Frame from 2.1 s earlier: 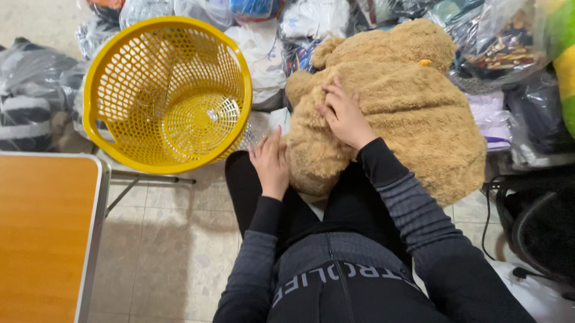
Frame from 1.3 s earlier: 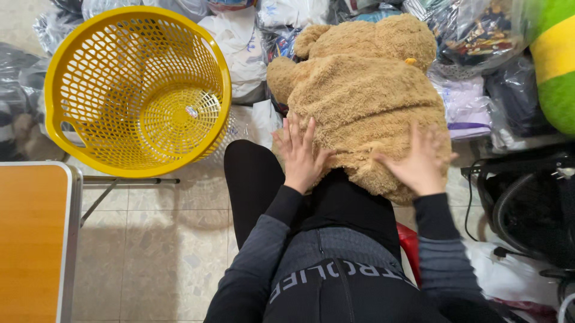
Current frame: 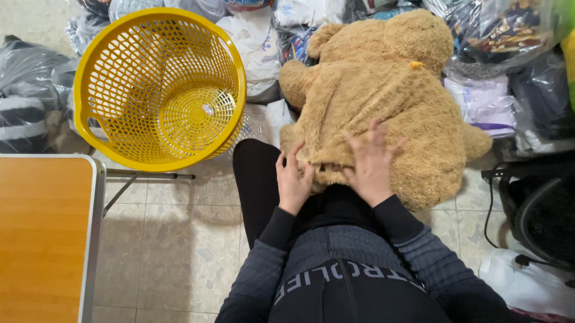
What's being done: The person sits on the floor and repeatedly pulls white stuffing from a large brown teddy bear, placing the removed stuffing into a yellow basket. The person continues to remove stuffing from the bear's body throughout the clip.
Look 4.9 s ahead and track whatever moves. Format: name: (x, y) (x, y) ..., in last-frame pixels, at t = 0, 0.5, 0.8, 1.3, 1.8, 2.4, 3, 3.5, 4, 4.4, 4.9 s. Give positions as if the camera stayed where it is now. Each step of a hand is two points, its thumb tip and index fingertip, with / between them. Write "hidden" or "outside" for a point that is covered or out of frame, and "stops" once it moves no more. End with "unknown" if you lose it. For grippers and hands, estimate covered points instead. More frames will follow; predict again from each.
large brown teddy bear: (379, 112) (379, 108) (378, 109) (374, 102) (332, 67) (299, 69) (302, 71) (296, 77) (292, 73) (293, 73) (307, 66)
left hand: (308, 165)/(302, 145) (319, 166)/(307, 137) (334, 146)/(341, 122) (328, 155)/(333, 137) (324, 176)/(324, 182) (266, 163)/(252, 149) (279, 113)/(277, 90) (271, 123)/(250, 90) (269, 141)/(252, 123) (265, 148)/(249, 130) (306, 157)/(289, 136)
right hand: (340, 170)/(346, 131) (378, 143)/(371, 122) (376, 168)/(382, 136) (452, 142)/(442, 128) (297, 79)/(303, 55) (268, 128)/(260, 110) (337, 94)/(328, 60) (327, 161)/(336, 150) (308, 146)/(320, 148) (315, 149)/(319, 152) (358, 111)/(355, 105)

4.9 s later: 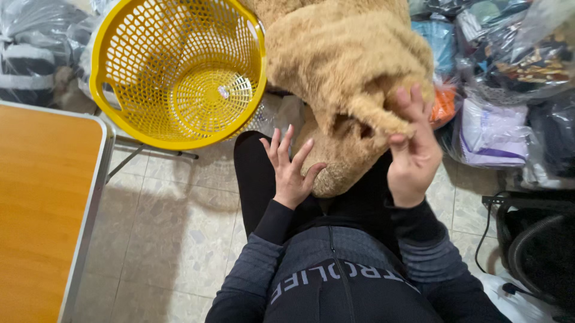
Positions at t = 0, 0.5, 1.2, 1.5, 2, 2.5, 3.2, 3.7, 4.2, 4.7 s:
large brown teddy bear: (346, 76) (343, 74) (341, 70) (379, 75) (471, 119) (433, 145) (435, 150) (429, 152) (425, 159) (426, 158)
left hand: (325, 164)/(312, 141) (327, 135)/(323, 134) (308, 74)/(257, 62) (367, 80)/(363, 69) (434, 106)/(441, 104) (365, 143)/(363, 132) (326, 152)/(324, 154) (352, 143)/(349, 138) (338, 166)/(337, 165) (337, 153)/(333, 153)
right hand: (391, 129)/(388, 122) (400, 126)/(402, 109) (390, 143)/(387, 134) (388, 189)/(385, 182) (397, 198)/(402, 196) (420, 159)/(428, 142) (375, 185)/(385, 165) (351, 190)/(359, 190) (339, 215)/(352, 217) (357, 193)/(348, 182)

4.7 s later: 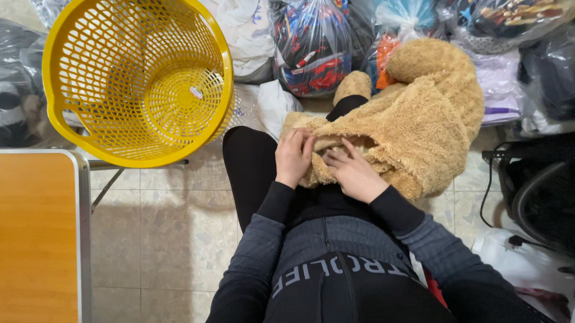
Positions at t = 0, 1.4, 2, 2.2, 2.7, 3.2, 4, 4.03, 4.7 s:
large brown teddy bear: (404, 127) (405, 121) (418, 150) (418, 160) (417, 146) (412, 146) (406, 143) (406, 143) (401, 143)
left hand: (313, 138)/(309, 139) (331, 151)/(290, 132) (326, 179)/(334, 169) (302, 174)/(304, 170) (322, 146)/(293, 145) (324, 142)/(290, 126) (312, 156)/(314, 147) (312, 158)/(316, 150) (320, 161)/(308, 141)
right hand: (340, 175)/(330, 165) (341, 128)/(341, 124) (361, 163)/(368, 173) (323, 140)/(329, 142) (349, 111)/(343, 118) (335, 121)/(332, 130) (334, 135)/(332, 116) (335, 136)/(331, 114) (347, 138)/(324, 122)

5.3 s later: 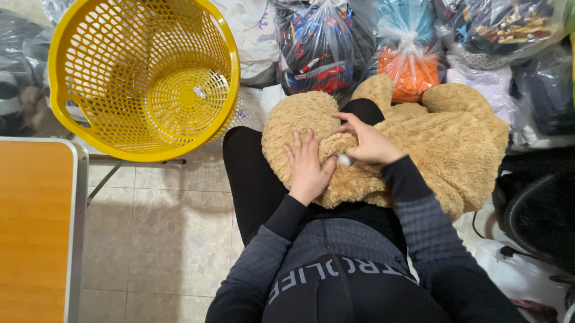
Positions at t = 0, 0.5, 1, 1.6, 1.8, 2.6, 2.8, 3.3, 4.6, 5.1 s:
yellow plastic basket: (145, 74) (145, 74) (145, 74) (145, 74) (145, 74) (220, 52) (224, 48) (200, 48) stops
white stuffing clump: hidden (346, 160) (360, 157) (361, 151) (337, 144) (338, 150) (338, 147) (345, 148) (235, 87) (231, 108)
left hand: (334, 159)/(319, 138) (335, 155)/(320, 148) (332, 153)/(324, 157) (306, 140)/(304, 138) (244, 105)/(214, 87) (270, 137)/(265, 122) (272, 138)/(269, 121) (336, 157)/(337, 130) (234, 102)/(215, 91) (263, 118)/(244, 100)
right hand: (348, 149)/(334, 114) (342, 166)/(352, 155) (367, 148)/(368, 150) (367, 134)/(368, 137) (339, 146)/(342, 142) (336, 157)/(343, 152) (332, 160)/(343, 149) (339, 167)/(349, 133) (253, 93)/(241, 61) (281, 113)/(272, 86)

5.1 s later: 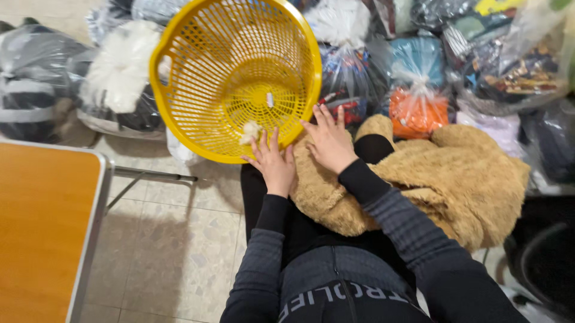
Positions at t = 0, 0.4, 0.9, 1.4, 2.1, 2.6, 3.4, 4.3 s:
white stuffing clump: hidden hidden (380, 200) (375, 205) (395, 198) (379, 190) (370, 191) (369, 189)
left hand: (291, 149)/(276, 130) (350, 176)/(349, 164) (367, 192)/(363, 189) (365, 196)/(364, 193) (391, 205)/(384, 177) (371, 191)/(383, 181) (367, 194)/(372, 184) (380, 202)/(365, 173)
right hand: (309, 146)/(304, 120) (381, 175)/(385, 171) (385, 205)/(388, 195) (380, 205)/(388, 208) (421, 202)/(416, 202) (400, 203)/(404, 197) (384, 203)/(385, 203) (400, 190)/(401, 190)

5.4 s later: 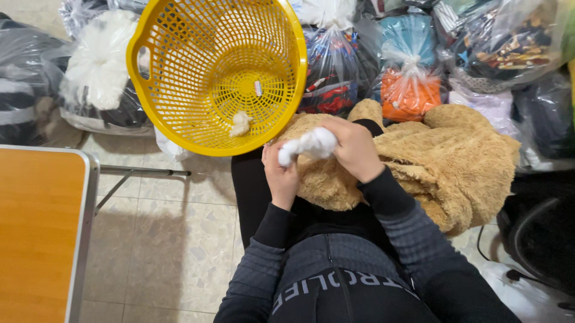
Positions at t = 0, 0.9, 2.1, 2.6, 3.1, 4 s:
white stuffing clump: (307, 144) (271, 108) stops
white stuffing clump: hidden hidden (367, 176) (371, 178) (398, 163) (370, 164)
left hand: (296, 152)/(289, 145) (255, 131)/(236, 121) (359, 175)/(355, 172) (346, 169)/(343, 171) (345, 172)/(343, 173) (339, 167)/(357, 160)
right hand: (324, 139)/(317, 127) (294, 115)/(289, 95) (367, 189)/(368, 179) (374, 175)/(372, 179) (430, 167)/(416, 160) (380, 181)/(391, 155)

